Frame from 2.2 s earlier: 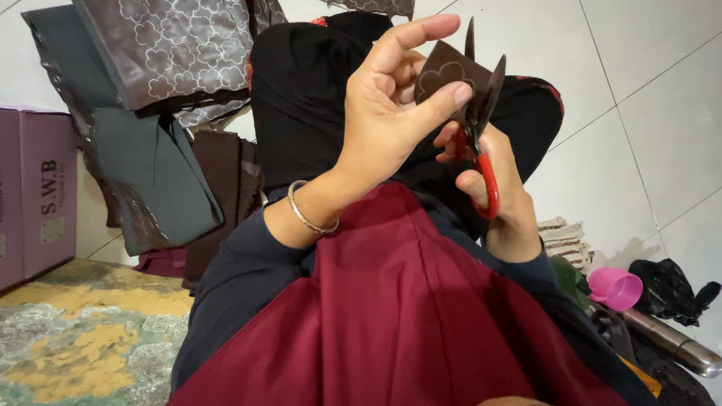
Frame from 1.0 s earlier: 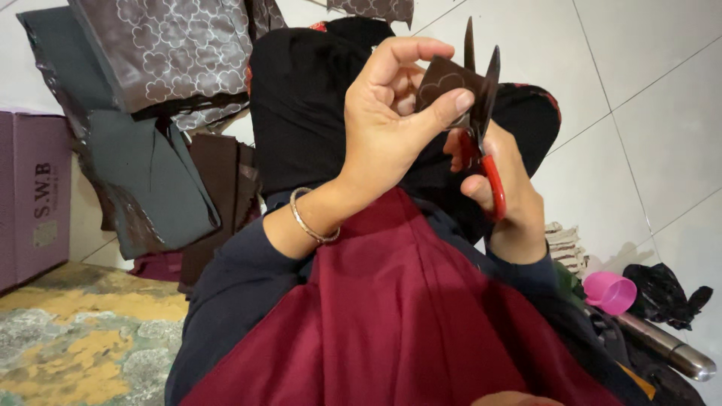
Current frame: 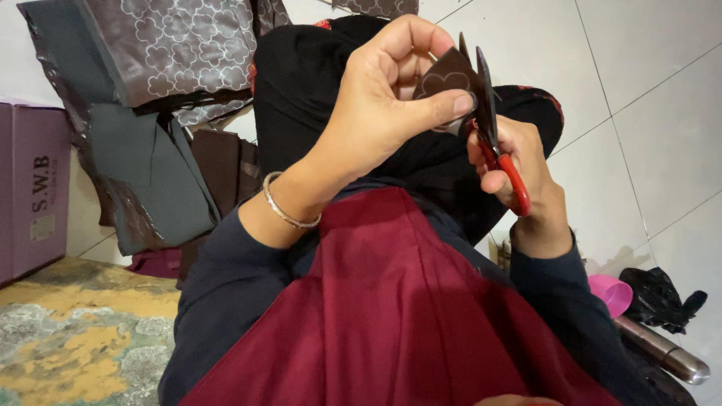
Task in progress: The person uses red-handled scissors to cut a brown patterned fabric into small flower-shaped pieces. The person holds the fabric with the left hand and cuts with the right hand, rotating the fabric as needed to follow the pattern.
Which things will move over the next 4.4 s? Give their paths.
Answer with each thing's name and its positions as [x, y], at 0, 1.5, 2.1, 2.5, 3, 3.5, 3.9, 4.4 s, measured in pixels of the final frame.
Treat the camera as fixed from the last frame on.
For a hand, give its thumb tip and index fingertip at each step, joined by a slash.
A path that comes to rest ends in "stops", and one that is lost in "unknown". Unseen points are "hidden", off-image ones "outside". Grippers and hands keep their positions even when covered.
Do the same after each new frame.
red-handled scissors: [491, 141] [483, 133] [484, 138] [499, 127] [488, 152] [488, 157] [490, 161] [487, 156]
small brown fabric piece with flower outline: [448, 83] [449, 84] [446, 86] [426, 49] [431, 52] [438, 60] [438, 61] [440, 54]
left hand: [467, 101]/[451, 57] [461, 97]/[452, 88] [460, 104]/[453, 95] [438, 67]/[442, 51] [449, 70]/[453, 31] [454, 82]/[454, 38] [452, 83]/[455, 37] [448, 74]/[454, 27]
right hand: [498, 188]/[482, 160] [503, 183]/[460, 150] [509, 187]/[470, 170] [492, 177]/[474, 132] [470, 190]/[470, 159] [473, 200]/[471, 169] [478, 203]/[481, 178] [496, 202]/[468, 164]

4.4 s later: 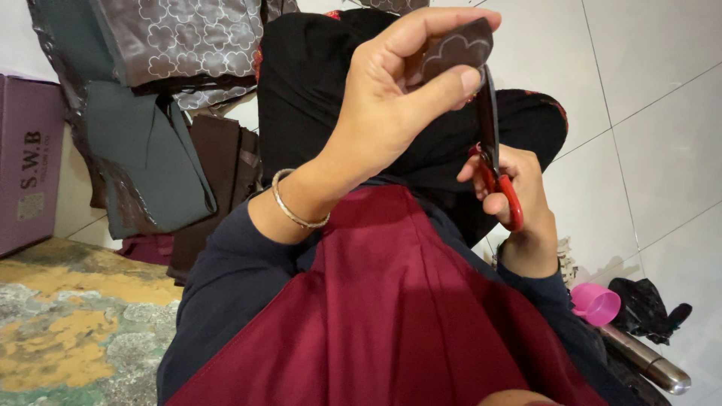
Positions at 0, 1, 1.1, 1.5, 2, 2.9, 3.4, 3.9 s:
red-handled scissors: [492, 160] [501, 159] [498, 156] [500, 144] [504, 142] [511, 149] [517, 152] [517, 143]
small brown fabric piece with flower outline: [457, 54] [471, 79] [473, 81] [476, 88] [480, 92] [482, 96] [477, 98] [483, 86]
left hand: [463, 75]/[473, 28] [480, 91]/[473, 81] [481, 97]/[476, 87] [487, 102]/[479, 104] [490, 104]/[480, 109] [494, 105]/[483, 113] [492, 107]/[476, 117] [494, 101]/[482, 105]
right hand: [500, 207]/[471, 167] [495, 202]/[471, 164] [498, 203]/[466, 157] [513, 197]/[470, 154] [518, 203]/[466, 154] [530, 201]/[485, 178] [546, 201]/[504, 171] [544, 192]/[504, 165]

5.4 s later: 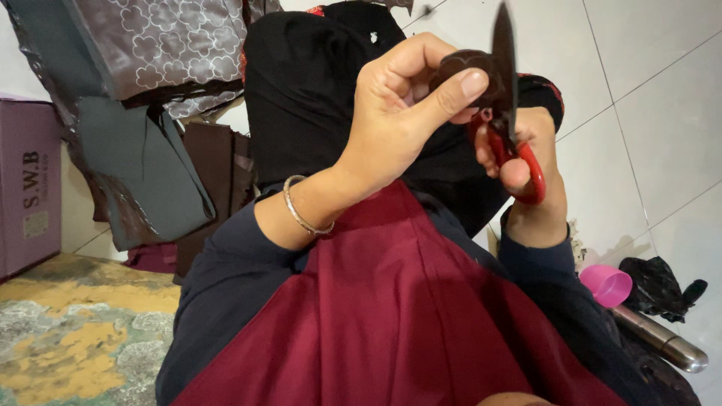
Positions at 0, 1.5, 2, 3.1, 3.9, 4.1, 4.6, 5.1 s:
red-handled scissors: [508, 122] [509, 67] [532, 56] [470, 102] [467, 116] stops
small brown fabric piece with flower outline: [463, 77] [454, 60] [453, 76] [426, 49] [434, 59] [435, 60] [431, 55] [426, 53]
left hand: [475, 82]/[470, 90] [423, 49]/[440, 46] [435, 92]/[447, 65] [430, 57]/[429, 55] [440, 65]/[437, 61] [441, 65]/[438, 62] [437, 61]/[438, 56] [431, 60]/[430, 54]
right hand: [527, 175]/[489, 157] [463, 76]/[458, 77] [476, 70]/[479, 65] [479, 150]/[441, 115] [488, 168]/[448, 147] [488, 169]/[453, 153] [486, 173]/[440, 137] [488, 174]/[446, 144]

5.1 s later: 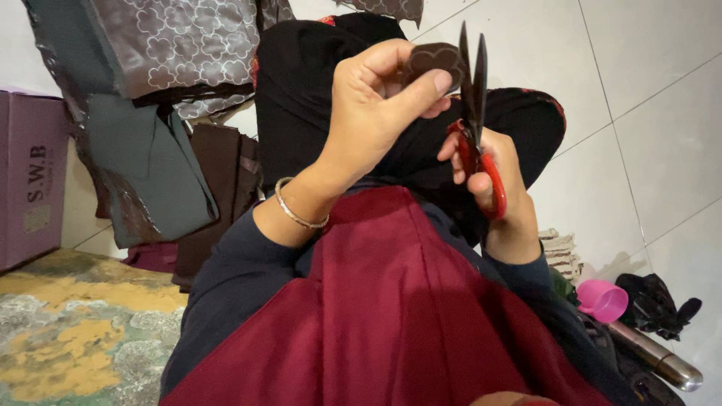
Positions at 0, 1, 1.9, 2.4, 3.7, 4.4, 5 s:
red-handled scissors: [474, 133] [461, 145] [462, 143] [459, 139] stops
small brown fabric piece with flower outline: [435, 68] [411, 37] [413, 32] [412, 30] [420, 38] stops
left hand: [441, 75]/[439, 69] [427, 56]/[429, 38] [431, 53]/[429, 19] [431, 50]/[428, 10] [434, 58]/[435, 22] [435, 56]/[434, 25] [435, 54]/[434, 17]
right hand: [492, 187]/[450, 156] [453, 190]/[446, 164] [449, 182]/[444, 160] [452, 175]/[443, 154] [444, 173]/[440, 166] [447, 176]/[442, 176] [450, 174]/[436, 170]

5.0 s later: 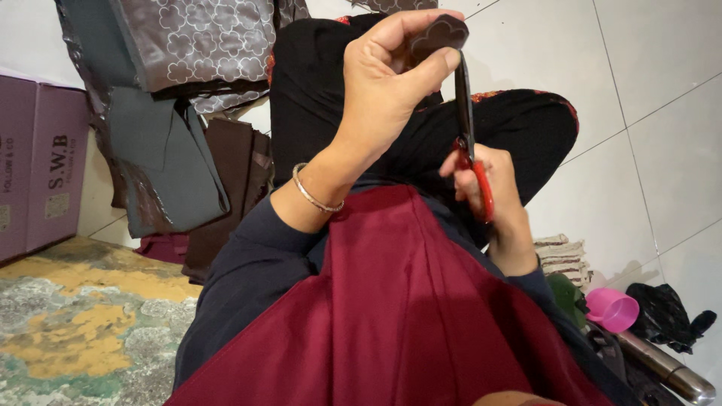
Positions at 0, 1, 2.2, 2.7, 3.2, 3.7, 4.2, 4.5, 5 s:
red-handled scissors: [468, 144] [594, 98] [566, 108] [521, 116] [491, 153] [496, 159] stops
small brown fabric piece with flower outline: [439, 39] [499, 93] [484, 92] [435, 57] [441, 62] [447, 68] stops
left hand: [452, 56]/[453, 21] [467, 87]/[483, 67] [448, 76]/[480, 82] [446, 60]/[453, 41] [456, 74]/[457, 47] [459, 83]/[461, 46] [460, 85]/[461, 52] [457, 84]/[460, 54] [456, 80]/[459, 53]
right hand: [462, 178]/[447, 174] [517, 102]/[542, 96] [492, 112]/[514, 103] [493, 146]/[495, 119] [462, 182]/[482, 168] [474, 190]/[485, 177] [475, 192]/[492, 180] [475, 192]/[497, 180] [470, 183]/[501, 175]

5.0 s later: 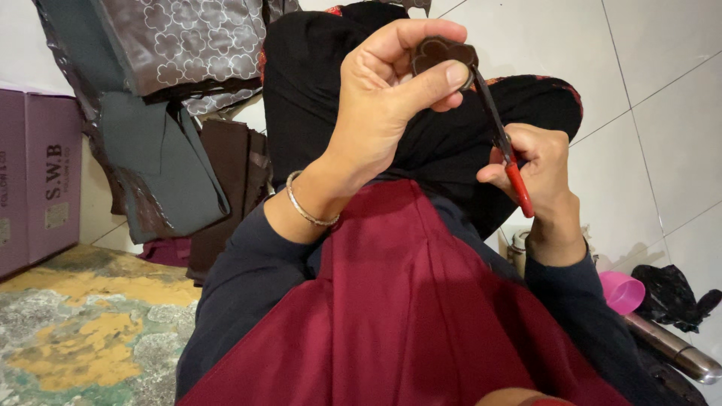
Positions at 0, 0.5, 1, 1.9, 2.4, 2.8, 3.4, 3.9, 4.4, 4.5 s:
red-handled scissors: [504, 145] [507, 138] [505, 137] [507, 123] [507, 123] [510, 125] [507, 125] [535, 116] [524, 127] [523, 128]
small brown fabric piece with flower outline: [443, 61] [444, 55] [441, 49] [479, 80] [481, 83] [487, 85] [485, 89] [473, 73] stops
left hand: [455, 71]/[457, 41] [455, 61]/[455, 35] [449, 57]/[449, 26] [490, 88]/[483, 61] [494, 91]/[473, 58] [497, 91]/[486, 75] [493, 92]/[485, 91] [481, 80]/[481, 66] [488, 82]/[481, 80] [487, 82]/[480, 77]
right hand: [473, 174]/[504, 164] [475, 170]/[507, 156] [478, 173]/[503, 152] [524, 172]/[467, 135] [527, 169]/[469, 127] [526, 172]/[472, 143] [522, 174]/[485, 161] [543, 163]/[498, 134] [534, 173]/[503, 150] [531, 173]/[500, 152]

